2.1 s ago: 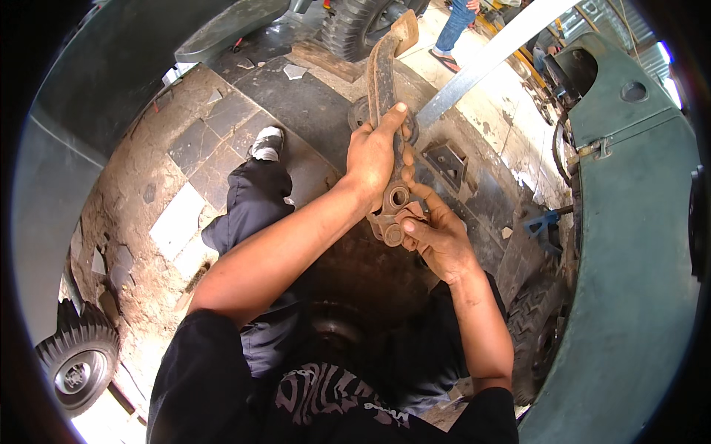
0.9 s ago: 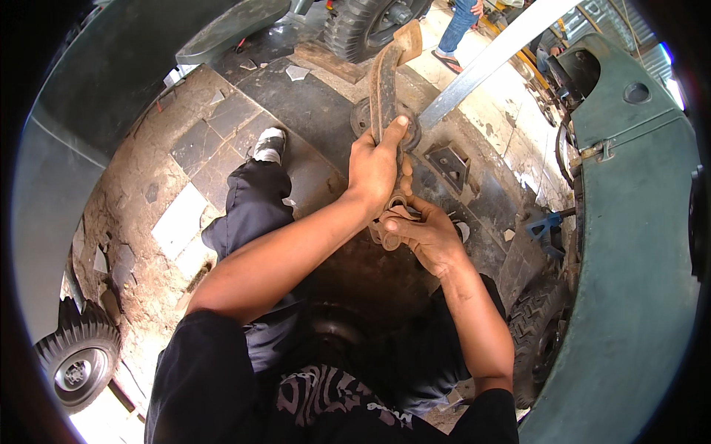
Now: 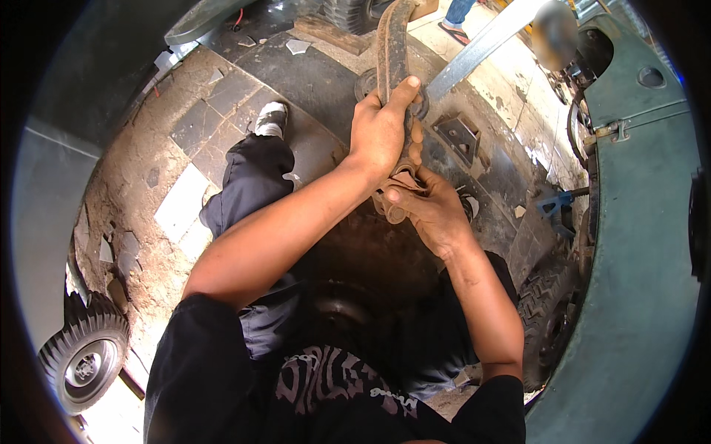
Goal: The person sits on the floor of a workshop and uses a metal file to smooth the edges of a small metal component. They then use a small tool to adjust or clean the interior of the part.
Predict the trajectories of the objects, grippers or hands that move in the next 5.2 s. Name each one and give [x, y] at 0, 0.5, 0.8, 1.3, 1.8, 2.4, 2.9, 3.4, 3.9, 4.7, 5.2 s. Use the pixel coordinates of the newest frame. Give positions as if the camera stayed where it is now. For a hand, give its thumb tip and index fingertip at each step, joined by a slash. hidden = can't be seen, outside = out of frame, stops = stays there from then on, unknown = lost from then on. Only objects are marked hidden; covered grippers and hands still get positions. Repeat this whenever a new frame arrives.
rusty metal pedal lever: [400, 98] [394, 90] [377, 92] [381, 90] [389, 98] [391, 106] [389, 106] [396, 109] [395, 101] [397, 134] [415, 103]
small folded piece of sandpaper: [405, 181] [409, 182] [465, 172] [421, 177] [417, 180] [422, 187] [422, 187] [420, 187] [426, 183] [443, 176] [444, 194]
left hand: [417, 81]/[415, 105] [413, 75]/[411, 99] [377, 55]/[390, 80] [378, 53]/[391, 79] [396, 57]/[400, 84] [395, 66]/[402, 93] [391, 65]/[400, 93] [405, 73]/[409, 101] [399, 63]/[406, 91] [408, 95]/[409, 115] [404, 60]/[436, 95]
right hand: [392, 196]/[391, 165] [393, 189]/[392, 169] [460, 175]/[454, 172] [412, 180]/[406, 178] [401, 186]/[401, 176] [401, 193]/[407, 174] [402, 193]/[407, 175] [398, 197]/[403, 179] [410, 193]/[413, 175] [436, 169]/[434, 160] [420, 187]/[422, 172]

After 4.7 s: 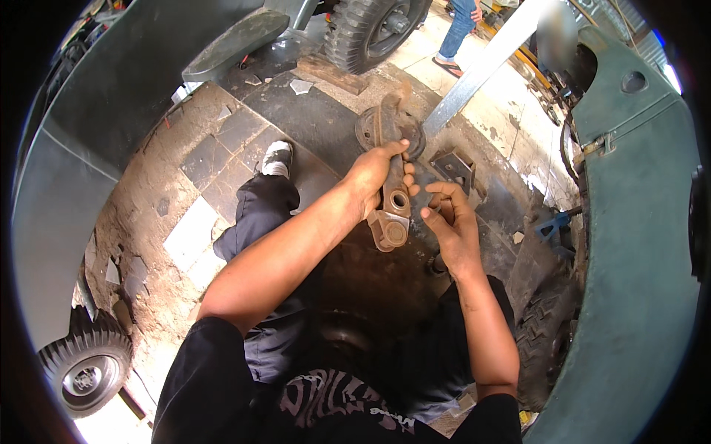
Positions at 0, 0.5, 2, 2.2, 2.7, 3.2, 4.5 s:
rusty metal pedal lever: [394, 172] [409, 144] [434, 142] [425, 141] [421, 149] [435, 197] [465, 185]
small folded piece of sandpaper: [437, 208] [438, 224] [519, 209] [521, 204] [505, 200] [495, 197] [506, 206]
left hand: [403, 136]/[405, 154] [398, 106]/[427, 135] [445, 163]/[428, 160] [440, 157]/[422, 165] [438, 160]/[415, 179] [454, 214]/[451, 211] [483, 197]/[458, 198]
right hand: [430, 202]/[428, 194] [416, 218]/[417, 205] [535, 200]/[513, 194] [537, 200]/[508, 186] [513, 190]/[503, 180] [500, 202]/[502, 191] [506, 216]/[515, 205]

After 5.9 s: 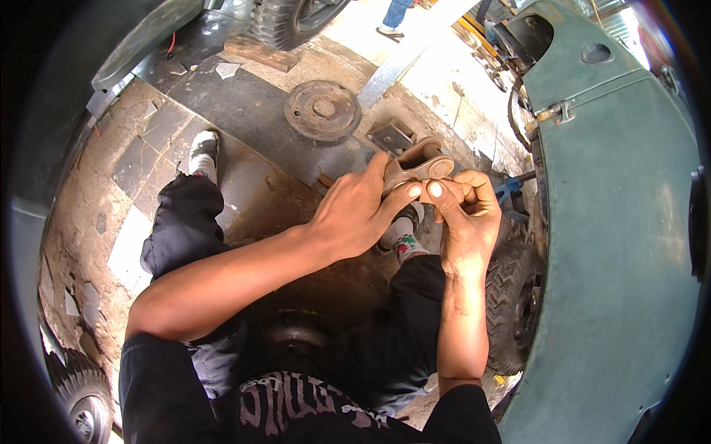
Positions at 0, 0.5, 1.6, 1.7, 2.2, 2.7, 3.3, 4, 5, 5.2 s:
rusty metal pedal lever: [400, 174] [401, 181] [394, 176] [390, 172] [398, 178] [401, 189] [391, 187] stops
small folded piece of sandpaper: [435, 192] [445, 199] [428, 207] [450, 196] [441, 200] [441, 214] [437, 212] [429, 213] [430, 222] [422, 218]
left hand: [418, 188]/[382, 181] [416, 194]/[382, 185] [412, 188]/[376, 188] [408, 181]/[372, 185] [414, 189]/[377, 190] [413, 200]/[379, 199] [409, 200]/[373, 197] [411, 196]/[377, 192] [412, 197]/[378, 190] [409, 195]/[372, 194]
right hand: [436, 187]/[454, 178] [431, 192]/[447, 164] [429, 196]/[439, 190] [444, 195]/[455, 181] [426, 194]/[440, 172] [420, 204]/[434, 169] [416, 206]/[425, 172] [411, 201]/[425, 164] [416, 206]/[426, 167] [411, 203]/[425, 164]

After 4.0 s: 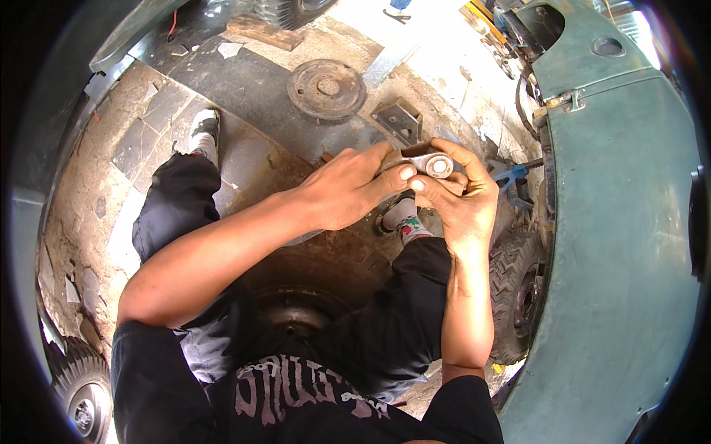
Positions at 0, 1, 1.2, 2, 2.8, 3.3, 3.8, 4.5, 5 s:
rusty metal pedal lever: [398, 160] [397, 160] [398, 161] [384, 165] [404, 148] [401, 155] [402, 146] [373, 169] [375, 166]
small folded piece of sandpaper: [435, 191] [437, 200] [429, 197] [470, 177] [451, 176] [448, 183] [468, 178] [414, 181] [422, 179]
left hand: [417, 172]/[381, 169] [419, 173]/[383, 166] [416, 171]/[377, 170] [402, 134]/[384, 147] [423, 161]/[387, 163] [420, 166]/[384, 168] [409, 153]/[381, 164] [389, 178]/[382, 146] [386, 185]/[376, 152]
right hand: [417, 178]/[432, 140] [423, 183]/[434, 143] [417, 180]/[432, 140] [467, 166]/[474, 154] [429, 163]/[452, 140] [425, 168]/[444, 135] [455, 171]/[466, 149] [399, 177]/[396, 163] [406, 177]/[414, 158]

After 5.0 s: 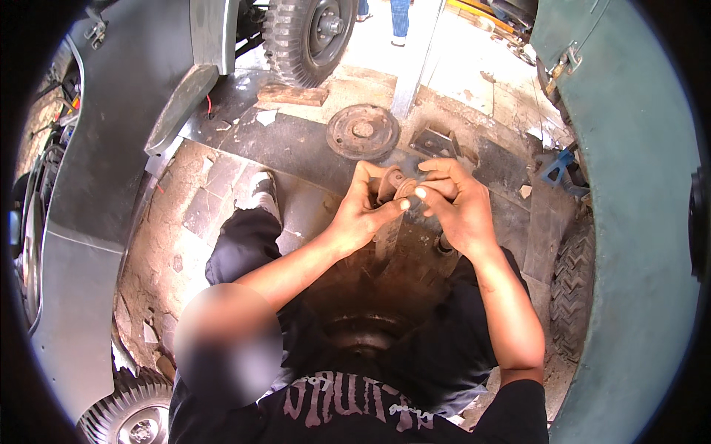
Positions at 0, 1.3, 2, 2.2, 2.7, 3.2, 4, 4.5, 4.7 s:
rusty metal pedal lever: [393, 189] [407, 264] [398, 278] [384, 265] [380, 236] [363, 243] [371, 247] [359, 248] [352, 243]
small folded piece of sandpaper: [438, 190] [437, 257] [451, 268] [437, 259] [412, 235] [393, 235] [392, 227] [377, 227] [380, 230]
left hand: [407, 203]/[392, 176] [410, 258]/[406, 245] [401, 285]/[401, 249] [382, 277]/[394, 249] [356, 238]/[389, 218] [332, 248]/[381, 225] [340, 245]/[383, 229] [326, 243]/[375, 223] [318, 238]/[374, 225]
right hand: [422, 191]/[426, 173] [429, 252]/[433, 246] [458, 276]/[460, 257] [427, 272]/[443, 251] [412, 234]/[418, 219] [393, 236]/[393, 228] [399, 223]/[388, 227] [381, 220]/[372, 228] [376, 215]/[370, 226]

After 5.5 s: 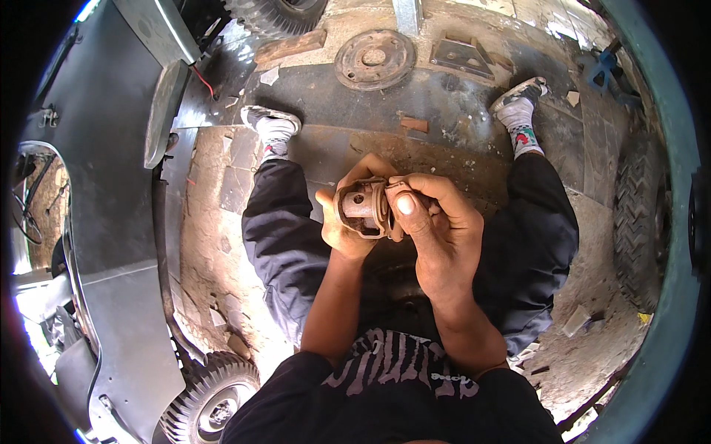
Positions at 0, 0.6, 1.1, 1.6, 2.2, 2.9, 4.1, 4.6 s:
rusty metal pedal lever: [362, 208] [366, 215] [365, 218] [384, 219] [392, 238] [378, 233] [378, 243] [382, 242]
small folded piece of sandpaper: [397, 191] [398, 212] [394, 223] [411, 205] [422, 217] [407, 222] [405, 240] [405, 215]
left hand: [306, 206]/[388, 175] [319, 216]/[394, 189] [309, 220]/[396, 190] [326, 217]/[410, 191] [343, 251]/[416, 209] [325, 246]/[405, 200] [327, 257]/[398, 207] [332, 257]/[404, 211]
right hand: [400, 200]/[397, 186] [401, 221]/[401, 210] [393, 232]/[400, 223] [408, 214]/[415, 212] [419, 223]/[428, 232] [411, 229]/[416, 236] [410, 225]/[411, 255] [412, 210]/[407, 228]

